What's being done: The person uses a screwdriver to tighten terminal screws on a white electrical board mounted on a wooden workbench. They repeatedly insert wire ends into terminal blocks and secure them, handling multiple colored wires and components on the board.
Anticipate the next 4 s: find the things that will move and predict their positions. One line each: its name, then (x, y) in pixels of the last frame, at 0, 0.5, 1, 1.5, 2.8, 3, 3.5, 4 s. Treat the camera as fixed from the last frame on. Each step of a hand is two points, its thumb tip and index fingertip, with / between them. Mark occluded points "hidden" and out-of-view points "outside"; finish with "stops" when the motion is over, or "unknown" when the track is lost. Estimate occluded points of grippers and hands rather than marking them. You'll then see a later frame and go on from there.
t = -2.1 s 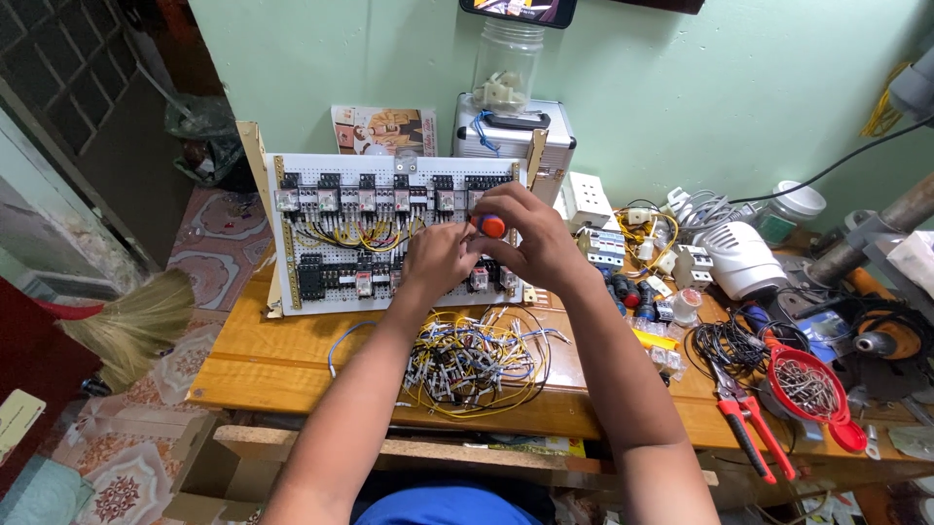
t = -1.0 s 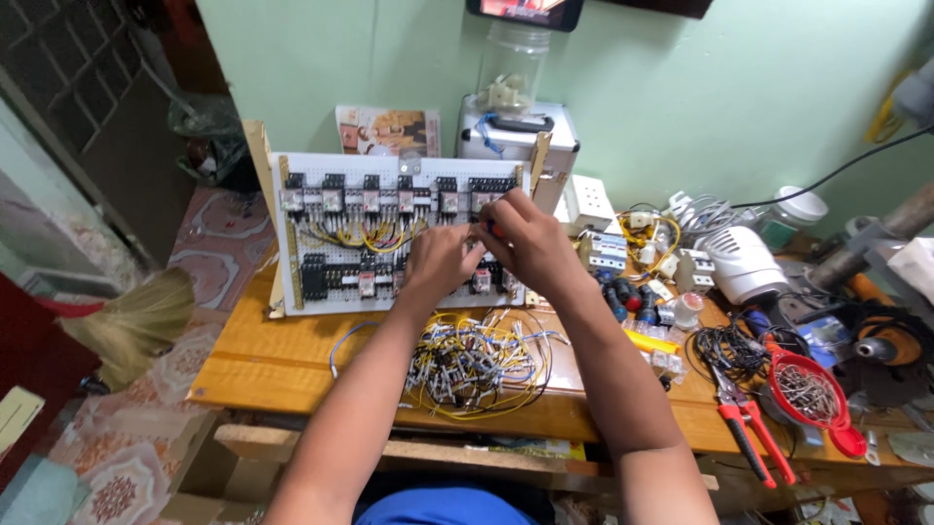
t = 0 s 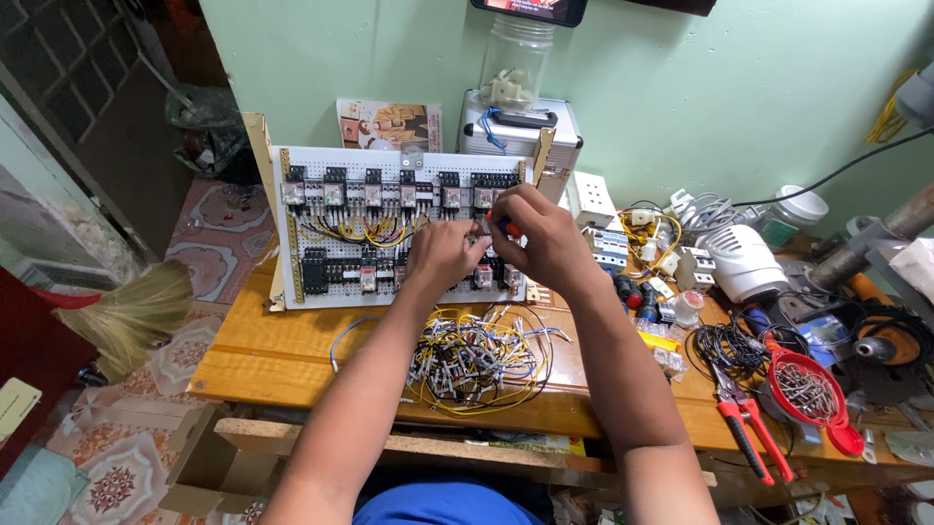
left hand: (487, 240)/(480, 238) (486, 241)/(482, 238) (486, 243)/(481, 238) (481, 237)/(476, 232) (483, 232)/(478, 236) (484, 232)/(483, 241) (457, 295)/(455, 301) (445, 344)/(440, 345)
right hand: (487, 226)/(496, 219) (500, 218)/(507, 211) (507, 215)/(513, 208) (487, 226)/(499, 220) (491, 229)/(486, 216) (490, 226)/(480, 213) (502, 220)/(483, 219) (497, 232)/(486, 222)

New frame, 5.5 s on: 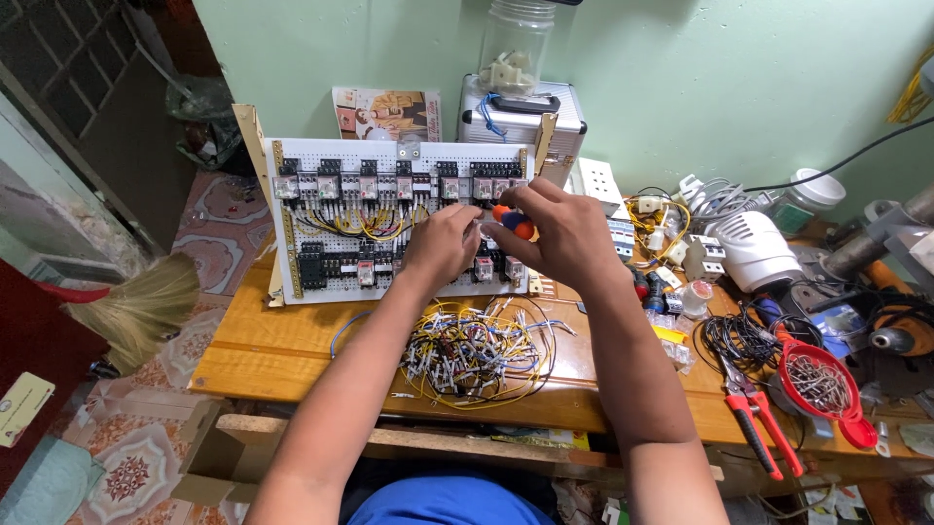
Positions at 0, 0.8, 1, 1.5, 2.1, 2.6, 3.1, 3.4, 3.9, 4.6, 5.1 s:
orange and blue screwdriver: (515, 223) (509, 223) (505, 220) (507, 223) (511, 224) (506, 224) (509, 228) (506, 233) (503, 228) (490, 225) (488, 219)
left hand: (481, 226)/(484, 219) (501, 215)/(503, 201) (516, 215)/(501, 199) (506, 212)/(506, 201) (466, 219)/(475, 215) (477, 239)/(479, 236) (475, 237)/(467, 242) (472, 239)/(468, 244) (468, 237)/(467, 240) stops
right hand: (488, 229)/(500, 205) (497, 235)/(480, 210) (496, 233)/(497, 209) (497, 234)/(489, 214) (504, 240)/(489, 215) (502, 239)/(489, 218) (506, 240)/(495, 227) (504, 244)/(495, 231) (499, 243)/(496, 230) (484, 226)/(479, 218) (479, 230)/(483, 216)

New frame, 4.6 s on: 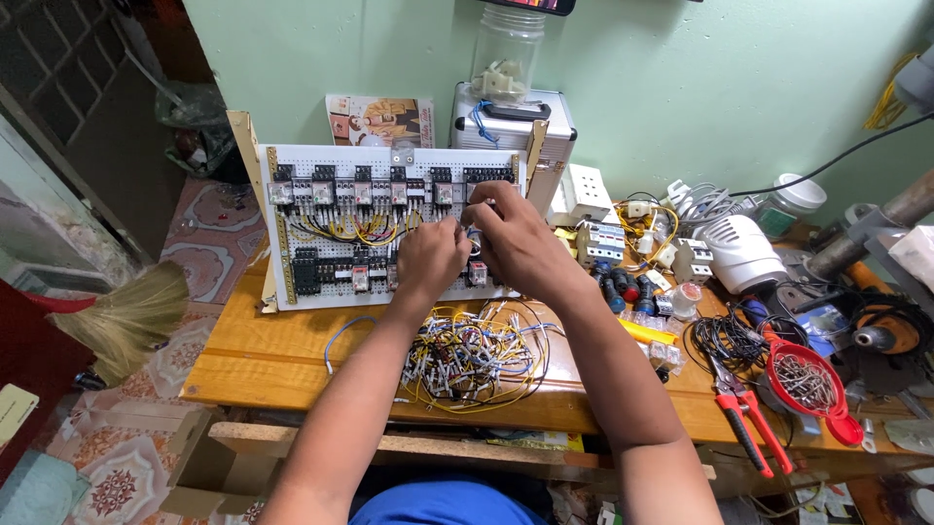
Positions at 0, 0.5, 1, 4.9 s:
short white wire: (473, 238) (471, 234) (471, 232) (454, 235)
left hand: (460, 235)/(455, 243) (459, 236)/(455, 246) (462, 243)/(458, 254) (679, 490)/(723, 480)
right hand: (477, 230)/(473, 222) (473, 234)/(476, 220) (472, 236)/(477, 226) (457, 252)/(457, 220)

